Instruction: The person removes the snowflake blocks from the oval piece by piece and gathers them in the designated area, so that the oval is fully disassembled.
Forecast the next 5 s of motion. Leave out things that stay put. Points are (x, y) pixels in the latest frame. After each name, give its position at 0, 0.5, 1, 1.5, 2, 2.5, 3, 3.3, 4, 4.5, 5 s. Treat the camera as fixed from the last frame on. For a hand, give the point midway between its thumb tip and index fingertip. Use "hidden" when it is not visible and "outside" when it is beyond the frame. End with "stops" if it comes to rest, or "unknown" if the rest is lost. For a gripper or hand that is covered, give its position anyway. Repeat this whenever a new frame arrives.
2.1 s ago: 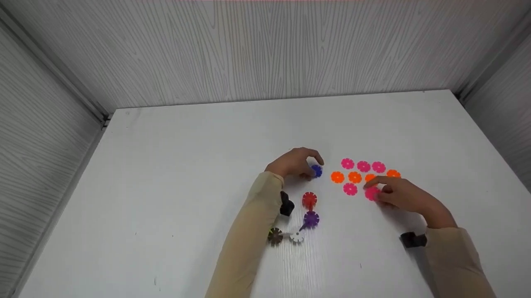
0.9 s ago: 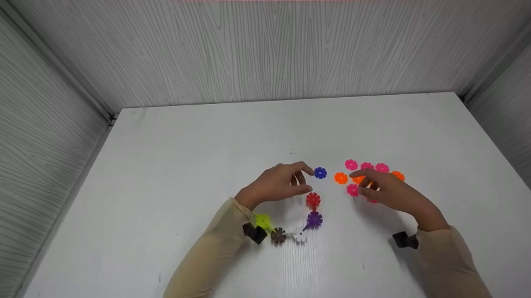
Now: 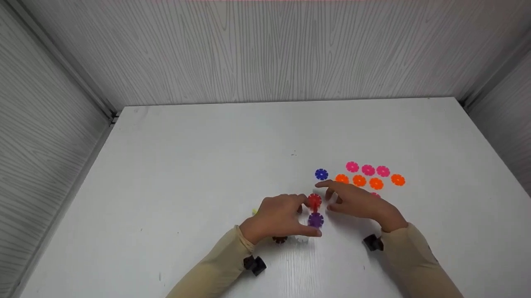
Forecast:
red snowflake block: (314, 200) (315, 201) (319, 203) (318, 204) (323, 203) (356, 189) (345, 194) (340, 199) stops
red snowflake block: (315, 210) (315, 211) (316, 213) (313, 212) (315, 209) (302, 200) (302, 201) (303, 203) (305, 206) (305, 206) (308, 209)
purple snowflake block: (315, 220) (315, 221) (315, 224) (307, 220) (305, 215) (293, 208) (293, 210) (294, 213) (294, 214) stops
purple snowflake block: (307, 228) (306, 227) (306, 228) (301, 221) (296, 214) (283, 207) (283, 209) (284, 211) stops
yellow, brown and white snowflake chain: (280, 238) (256, 213) (262, 207) (262, 200) (266, 188) (255, 182) (254, 184) (256, 186) (258, 185) (259, 181) (265, 180)
left hand: (311, 217) (308, 222) (308, 222) (307, 217) (306, 215) (294, 207) (294, 208) (295, 211) stops
right hand: (318, 195) (313, 199) (313, 204) (312, 204) (318, 205) (350, 186) (340, 194) (335, 198) (335, 197) (327, 195) (312, 201)

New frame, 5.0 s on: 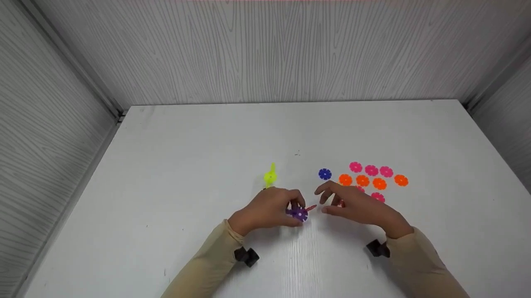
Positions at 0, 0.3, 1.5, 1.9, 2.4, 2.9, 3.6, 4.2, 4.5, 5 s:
red snowflake block: (311, 208) (310, 208) (338, 187) (336, 187) (334, 187) (337, 189) (326, 193) stops
purple snowflake block: (300, 214) (300, 214) (281, 198) (283, 201) (285, 203) (286, 202) (287, 201) (292, 204) (296, 205) (303, 213)
purple snowflake block: (290, 212) (290, 211) (269, 197) (273, 200) (275, 201) (275, 200) (276, 199) (281, 200) (286, 202) (293, 211)
yellow, brown and white snowflake chain: (270, 178) (271, 177) (251, 166) (255, 167) (257, 168) (256, 168) (256, 170) (260, 171) (264, 172) (266, 180)
left hand: (299, 212) (299, 212) (282, 199) (283, 201) (285, 202) (285, 201) (286, 200) (290, 202) (292, 202) (294, 211)
right hand: (315, 200) (309, 206) (332, 188) (331, 184) (329, 185) (332, 186) (330, 187) (324, 184) (318, 188) (302, 205)

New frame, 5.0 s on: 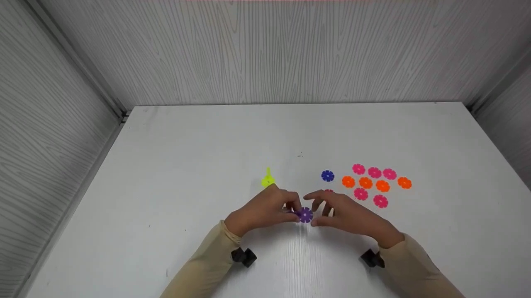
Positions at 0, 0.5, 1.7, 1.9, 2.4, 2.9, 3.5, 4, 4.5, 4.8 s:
purple snowflake block: (305, 214) (306, 215) (314, 209) (315, 209) (344, 189) (353, 190) (360, 200) (361, 206) stops
purple snowflake block: (295, 213) (296, 213) (301, 209) (302, 209) (278, 189) (282, 194) (284, 197) (285, 197) (291, 199) (296, 203)
yellow, brown and white snowflake chain: (268, 181) (267, 183) (269, 182) (271, 182) (246, 170) (268, 193) (272, 196) (273, 197) (279, 199) (283, 201)
left hand: (296, 212) (298, 213) (296, 210) (297, 210) (276, 193) (278, 198) (280, 200) (281, 201) (285, 204) (288, 207)
right hand: (305, 207) (301, 214) (307, 208) (308, 208) (335, 189) (348, 189) (354, 200) (356, 202) (343, 190) (331, 195)

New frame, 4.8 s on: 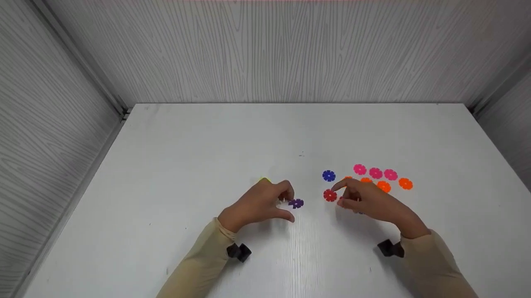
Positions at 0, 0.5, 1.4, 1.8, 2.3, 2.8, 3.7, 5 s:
purple snowflake block: (297, 203) (307, 210) (309, 211) (310, 208) (330, 193) (352, 176) (392, 178) (399, 193)
yellow, brown and white snowflake chain: (284, 201) (291, 208) (292, 210) (291, 207) (276, 196) (272, 195) (276, 198) (283, 200)
left hand: (289, 207) (297, 213) (301, 214) (301, 212) (285, 200) (279, 197) (280, 202) (283, 199)
right hand: (332, 195) (317, 205) (307, 211) (309, 208) (327, 191) (350, 173) (388, 173) (396, 187)

